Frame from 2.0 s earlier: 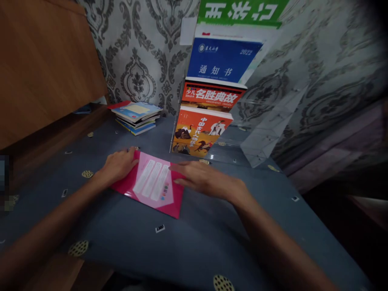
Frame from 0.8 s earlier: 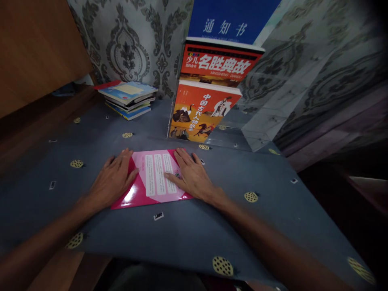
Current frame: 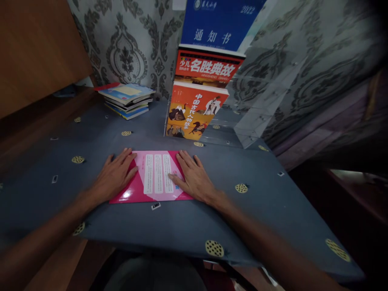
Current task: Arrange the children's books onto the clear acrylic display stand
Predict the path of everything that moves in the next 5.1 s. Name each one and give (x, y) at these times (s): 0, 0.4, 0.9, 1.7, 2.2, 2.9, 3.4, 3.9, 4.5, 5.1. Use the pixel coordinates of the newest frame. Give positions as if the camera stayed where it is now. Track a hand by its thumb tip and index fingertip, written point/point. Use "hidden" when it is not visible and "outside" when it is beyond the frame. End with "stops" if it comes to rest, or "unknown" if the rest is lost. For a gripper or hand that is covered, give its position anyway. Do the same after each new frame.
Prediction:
pink children's picture book: (155, 175) (154, 178) (156, 192) (152, 187) (145, 177) (141, 160) (154, 178) stops
left hand: (136, 166)/(136, 155) (135, 170)/(139, 161) (147, 221)/(152, 188) (138, 206)/(136, 207) (117, 179)/(110, 197) (117, 154)/(121, 157) (130, 172)/(120, 183) (132, 171)/(130, 152) (133, 173)/(127, 148) (157, 161)/(159, 153)
right hand: (168, 175)/(175, 155) (170, 181)/(174, 163) (167, 229)/(171, 186) (184, 205)/(176, 193) (185, 177)/(181, 169) (168, 167)/(160, 164) (170, 173)/(167, 167) (152, 173)/(145, 169) (142, 161)/(143, 147) (166, 145)/(159, 137)

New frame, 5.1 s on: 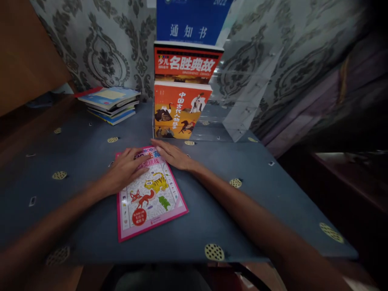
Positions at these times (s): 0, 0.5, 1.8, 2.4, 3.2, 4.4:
left hand: (146, 166)/(149, 157) (178, 226)/(190, 216) (123, 148)/(129, 148) (138, 173)/(136, 160) (153, 196)/(156, 190) (115, 162)/(108, 150)
right hand: (155, 148)/(148, 140) (151, 151)/(148, 144) (126, 257)/(104, 257) (153, 237)/(143, 208) (147, 162)/(143, 153) (166, 203)/(160, 185)

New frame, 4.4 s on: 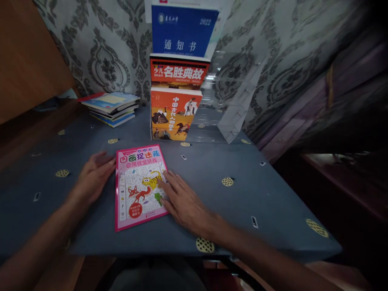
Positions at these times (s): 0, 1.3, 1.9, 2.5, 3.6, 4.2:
pink children's picture book: (143, 183) (147, 176) (139, 181) (138, 182) (152, 175) (148, 176)
right hand: (161, 200)/(156, 182) (162, 164)/(146, 163) (152, 178)/(152, 155) (159, 169)/(150, 159) (163, 171)/(154, 161) (166, 167)/(157, 162)

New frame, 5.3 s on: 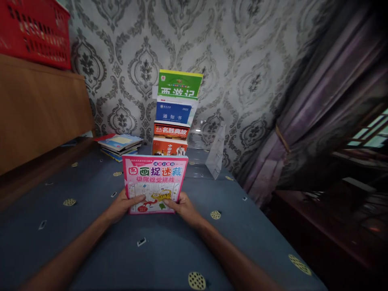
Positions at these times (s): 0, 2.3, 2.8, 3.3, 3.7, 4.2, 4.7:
pink children's picture book: (155, 187) (148, 186) (151, 176) (149, 178) (150, 182) (155, 187) (157, 176)
left hand: (146, 195)/(150, 187) (147, 195)/(142, 191) (158, 198)/(148, 181) (156, 194)/(147, 184) (150, 195)/(146, 188) (151, 197)/(151, 189) (139, 189)/(146, 182)
right hand: (163, 202)/(156, 194) (170, 195)/(159, 189) (166, 191)/(165, 193) (166, 191)/(166, 195) (173, 196)/(164, 197) (178, 172)/(170, 176) (177, 149)/(171, 158)

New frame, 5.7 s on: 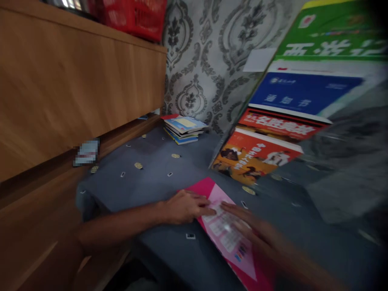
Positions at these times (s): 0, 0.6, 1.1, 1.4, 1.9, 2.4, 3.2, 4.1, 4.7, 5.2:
pink children's picture book: (227, 229) (221, 230) (228, 244) (232, 245) (272, 234) (264, 209) (254, 215) (304, 219) (374, 254) hidden
left hand: (200, 213)/(214, 214) (192, 207)/(216, 214) (192, 213)/(219, 222) (198, 217)/(222, 224) (233, 211)/(235, 205) (259, 214)/(244, 205) (233, 191)/(227, 194) unknown
right hand: (231, 223)/(217, 208) (209, 198)/(208, 183) (229, 234)/(226, 210) (243, 242)/(232, 220) outside/(296, 239) (309, 267)/(262, 230) (300, 261)/(257, 232) (373, 277)/(306, 236) outside unknown

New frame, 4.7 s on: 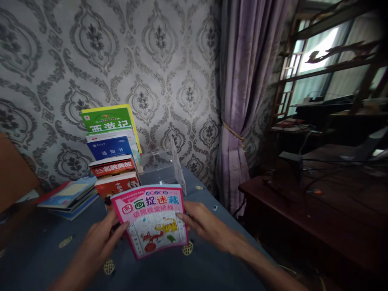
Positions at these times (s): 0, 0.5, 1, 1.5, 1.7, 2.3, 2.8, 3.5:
pink children's picture book: (154, 223) (167, 126) (157, 111) (154, 117) (152, 117) (152, 123) (154, 124) (154, 129)
left hand: (127, 223)/(129, 213) (145, 133)/(145, 128) (138, 110)/(138, 107) (134, 116)/(135, 115) (132, 116)/(133, 116) (131, 116)/(130, 108) (137, 108)/(135, 105) (134, 115)/(139, 108)
right hand: (177, 213)/(172, 218) (185, 133)/(182, 136) (174, 117)/(169, 115) (170, 120)/(167, 118) (169, 119)/(165, 117) (168, 121)/(166, 121) (169, 121)/(167, 122) (165, 124)/(165, 122)

